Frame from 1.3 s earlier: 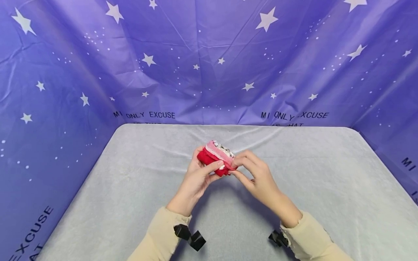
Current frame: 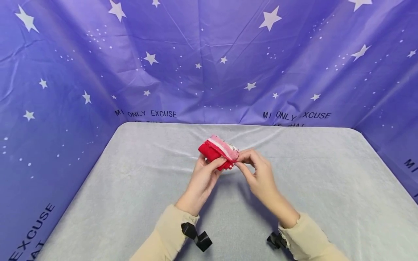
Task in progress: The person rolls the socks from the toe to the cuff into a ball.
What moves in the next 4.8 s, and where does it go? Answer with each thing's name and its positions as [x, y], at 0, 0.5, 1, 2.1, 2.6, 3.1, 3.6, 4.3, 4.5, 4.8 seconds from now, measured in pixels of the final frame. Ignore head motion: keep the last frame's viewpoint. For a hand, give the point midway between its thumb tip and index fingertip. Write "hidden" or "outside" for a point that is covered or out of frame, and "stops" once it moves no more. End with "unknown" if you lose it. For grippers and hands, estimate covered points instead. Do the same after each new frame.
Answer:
red, pink and white patterned socks: [219, 152] [225, 151] [226, 154] [230, 163] [225, 163] [226, 163] [224, 165] stops
left hand: [222, 152] [228, 153] [226, 160] [235, 159] [228, 158] [230, 159] [228, 158] [224, 155] [226, 159] [225, 162]

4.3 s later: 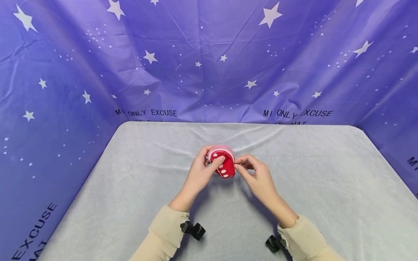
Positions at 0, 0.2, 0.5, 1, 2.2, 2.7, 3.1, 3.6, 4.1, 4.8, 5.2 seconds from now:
red, pink and white patterned socks: [222, 161] [221, 161] [221, 163] [217, 160] [235, 164] [233, 164] [233, 163] [233, 162] [230, 162] [234, 168] [232, 169]
left hand: [224, 154] [226, 158] [225, 161] [219, 156] [226, 166] [224, 168] [221, 172] [222, 172] [222, 159] [224, 170] [225, 165]
right hand: [238, 165] [236, 166] [237, 167] [233, 174] [238, 160] [234, 162] [235, 161] [236, 160] [233, 159] [237, 163] [234, 158]

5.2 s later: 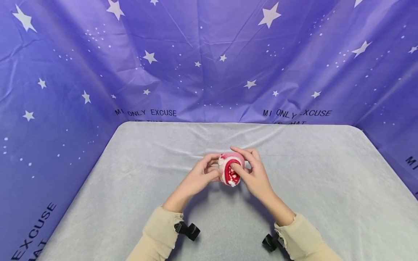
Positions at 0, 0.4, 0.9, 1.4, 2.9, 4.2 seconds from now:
red, pink and white patterned socks: [231, 169] [226, 170] [222, 170] [228, 170] [234, 170] [232, 160]
left hand: [225, 164] [226, 166] [222, 165] [226, 166] [231, 165] [229, 157]
right hand: [234, 158] [236, 166] [238, 171] [238, 169] [236, 163] [238, 160]

